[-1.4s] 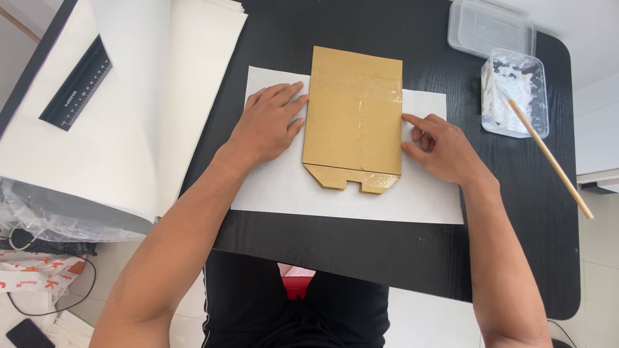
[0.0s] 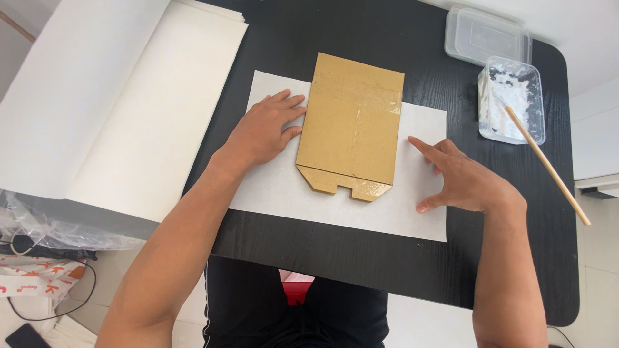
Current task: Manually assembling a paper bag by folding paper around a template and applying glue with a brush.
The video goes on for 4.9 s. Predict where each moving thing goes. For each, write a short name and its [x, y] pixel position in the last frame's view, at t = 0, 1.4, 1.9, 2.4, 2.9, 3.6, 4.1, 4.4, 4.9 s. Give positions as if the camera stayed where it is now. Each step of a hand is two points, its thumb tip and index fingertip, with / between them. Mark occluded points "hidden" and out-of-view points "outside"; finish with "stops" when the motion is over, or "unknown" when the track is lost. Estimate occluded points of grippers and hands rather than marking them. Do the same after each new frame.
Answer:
right hand: [419, 212]/[410, 140] [396, 158]/[400, 131] [401, 150]/[400, 133] [400, 149]/[399, 137] [401, 149]/[400, 133] [402, 150]/[401, 133] [404, 150]/[403, 133] [407, 149]/[404, 133] [408, 145]/[403, 132]

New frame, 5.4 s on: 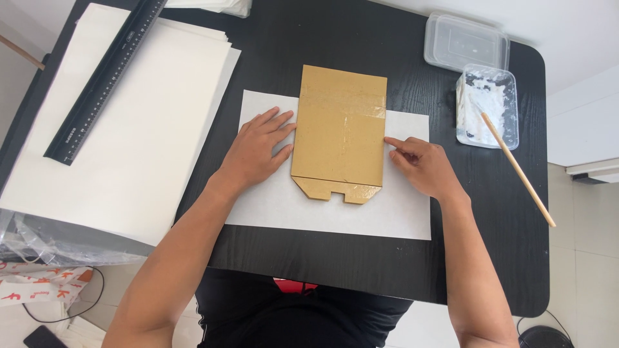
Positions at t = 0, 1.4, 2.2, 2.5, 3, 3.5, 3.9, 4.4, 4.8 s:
left hand: [292, 146]/[295, 126] [293, 145]/[296, 124] [294, 146]/[296, 125] [294, 145]/[295, 125] [294, 146]/[296, 125] [283, 137]/[280, 113] [276, 137]/[264, 103] [275, 140]/[260, 86] [280, 135]/[273, 125]
right hand: [393, 153]/[388, 141] [387, 160]/[387, 140] stops

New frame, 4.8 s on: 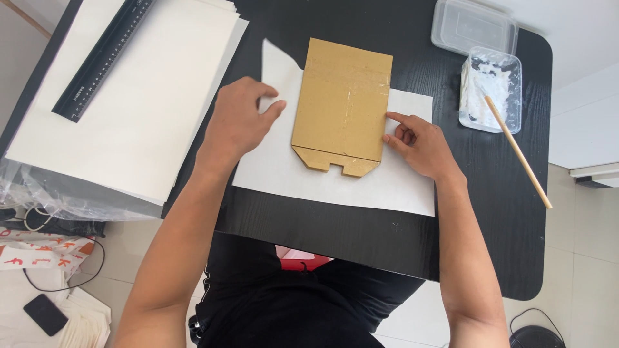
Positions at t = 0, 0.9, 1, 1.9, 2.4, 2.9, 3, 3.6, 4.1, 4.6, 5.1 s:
brown cardboard template: [342, 106] [342, 106] [342, 106] [342, 106] [342, 106] [342, 106] [353, 109] [342, 109] [321, 103] [273, 80] [273, 80]
white paper sheet: [333, 174] [338, 164] [338, 164] [339, 162] [340, 162] [339, 156] [339, 156] [343, 153] [349, 150] [352, 147] [354, 144]
left hand: [283, 103]/[276, 94] [348, 134]/[347, 124] [334, 134]/[347, 128] [338, 141]/[335, 107] [340, 138]/[339, 109] [328, 117]/[335, 108] [319, 112]/[329, 108] [302, 138]/[318, 136] [312, 157]/[324, 143] [315, 161]/[326, 141] [319, 163]/[327, 140]
right hand: [384, 138]/[388, 116] [384, 138]/[387, 117] [384, 140]/[388, 117] [387, 140]/[388, 118] [380, 141]/[387, 119] [383, 142]/[387, 119] [382, 143]/[385, 120] [394, 144]/[379, 120] [385, 130]/[370, 106] [387, 117]/[418, 69] [401, 97]/[409, 91]

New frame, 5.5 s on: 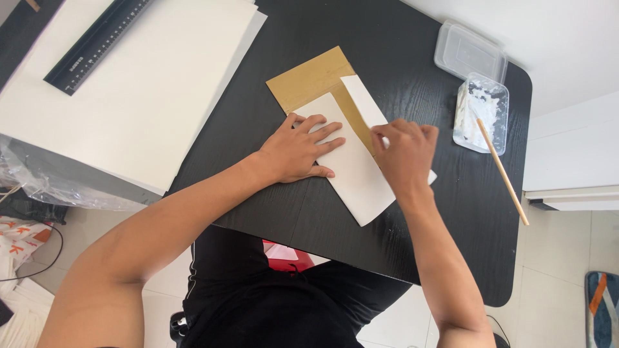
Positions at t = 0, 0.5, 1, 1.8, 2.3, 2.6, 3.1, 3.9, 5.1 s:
brown cardboard template: [327, 80] [327, 80] [327, 80] [327, 80] [347, 95] [347, 96] [345, 97] [343, 98] [335, 90]
left hand: [335, 175]/[343, 141] [337, 176]/[344, 140] [337, 176]/[340, 141] [334, 149]/[334, 116] [325, 124]/[307, 98] [323, 126]/[304, 109] [324, 125]/[305, 110] [322, 120]/[308, 105] [319, 145]/[313, 143]
right hand: [374, 133]/[376, 134] [364, 147]/[363, 146] [358, 145]/[362, 136] [440, 119]/[449, 99] [382, 131]/[390, 118] [381, 131]/[386, 118] [381, 132]/[385, 117] [382, 132]/[387, 115] [359, 142]/[359, 123]

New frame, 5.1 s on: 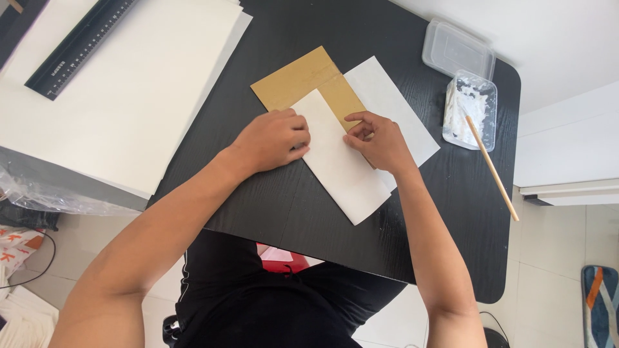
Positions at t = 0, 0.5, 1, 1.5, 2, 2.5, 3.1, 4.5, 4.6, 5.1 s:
brown cardboard template: [320, 84] [320, 84] [320, 84] [320, 84] [320, 84] [320, 84] [320, 84] [325, 71] stops
white paper sheet: [348, 150] [347, 150] [348, 148] [348, 146] [349, 146] [342, 148] [339, 148] [330, 150] stops
left hand: [306, 144]/[300, 143] [313, 153]/[317, 145] [318, 160]/[330, 143] [318, 159]/[330, 142] [320, 162]/[330, 144] [320, 159]/[330, 144] [319, 157]/[330, 144] [313, 136]/[311, 124] [315, 141]/[317, 126] [319, 157]/[330, 130]
right hand: [346, 140]/[346, 121] [346, 142]/[346, 121] [362, 126]/[364, 105] [387, 107]/[410, 88] [394, 103]/[400, 97] [348, 135]/[350, 135] [339, 145]/[340, 141] [354, 121]/[355, 100] [352, 123]/[354, 101] [345, 129]/[344, 103]

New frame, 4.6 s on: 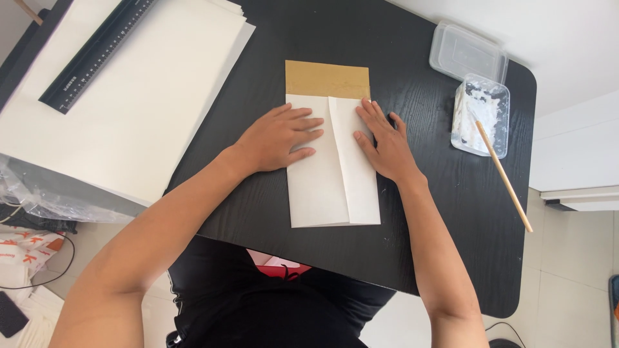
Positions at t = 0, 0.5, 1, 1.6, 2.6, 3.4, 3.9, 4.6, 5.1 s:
brown cardboard template: [327, 79] [329, 80] [329, 80] [329, 80] [329, 80] [329, 80] [322, 81] [286, 91] [283, 93]
white paper sheet: [333, 159] [335, 159] [334, 161] [334, 160] [334, 158] [335, 161] [333, 162] [344, 149] [346, 145]
left hand: [316, 150]/[319, 134] [320, 167]/[332, 139] [320, 167]/[333, 141] [324, 171]/[326, 129] [274, 272]/[298, 242] [300, 173]/[314, 156] [304, 177]/[319, 158] [330, 195]/[336, 158] [332, 186]/[339, 158]
right hand: [354, 131]/[356, 109] [347, 137]/[347, 112] [341, 141]/[338, 116] [339, 142]/[346, 110] [338, 143]/[344, 111] [351, 135]/[359, 106] [341, 137]/[346, 108] [348, 155]/[349, 134] [351, 142]/[351, 137]

